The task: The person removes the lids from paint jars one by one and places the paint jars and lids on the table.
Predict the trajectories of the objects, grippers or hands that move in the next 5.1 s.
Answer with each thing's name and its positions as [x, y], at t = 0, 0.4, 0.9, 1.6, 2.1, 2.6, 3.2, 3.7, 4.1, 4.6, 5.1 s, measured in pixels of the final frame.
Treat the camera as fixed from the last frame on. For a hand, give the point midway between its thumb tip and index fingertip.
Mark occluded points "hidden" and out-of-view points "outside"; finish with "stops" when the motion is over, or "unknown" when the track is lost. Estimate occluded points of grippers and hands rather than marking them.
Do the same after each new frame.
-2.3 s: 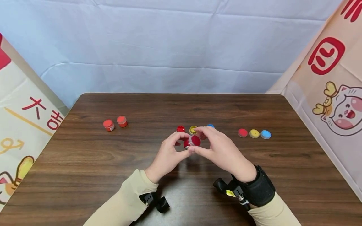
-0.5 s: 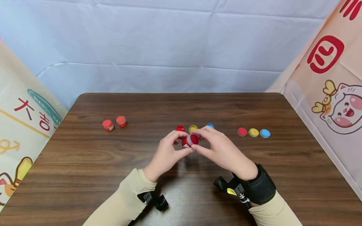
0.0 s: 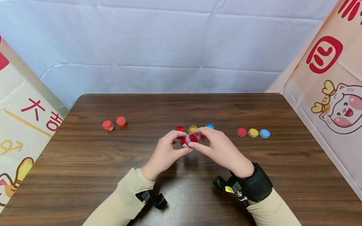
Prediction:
dark red jar lid: [192, 139] [191, 140] [191, 139] [191, 141] [191, 141] [191, 141] [192, 141] [192, 140] [195, 138] [208, 130] [231, 122]
left hand: [194, 143] [193, 144] [192, 143] [193, 144] [194, 145] [193, 144] [194, 145] [195, 143] [194, 142] [185, 140] [185, 144]
right hand: [195, 141] [194, 142] [194, 140] [194, 142] [195, 143] [194, 143] [194, 143] [195, 141] [198, 139] [211, 130] [234, 123]

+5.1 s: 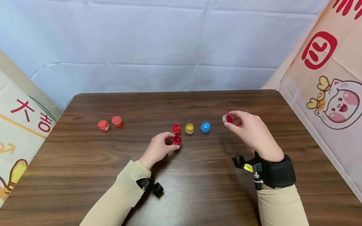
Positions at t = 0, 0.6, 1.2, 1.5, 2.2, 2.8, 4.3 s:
dark red jar lid: [227, 119] [239, 133] [239, 139] stops
left hand: [182, 142] [183, 142] [183, 142] [183, 142] [172, 135] [115, 115] [105, 124]
right hand: [230, 120] [241, 133] [243, 142] [243, 142] [243, 141] [235, 131] [218, 137]

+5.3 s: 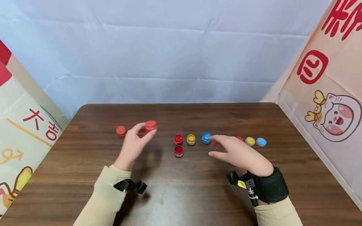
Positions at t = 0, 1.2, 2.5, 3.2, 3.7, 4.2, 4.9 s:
orange paint jar with lid: [150, 127] [187, 153] stops
left hand: [158, 128] [191, 155] stops
right hand: [214, 147] [190, 155] [192, 156] stops

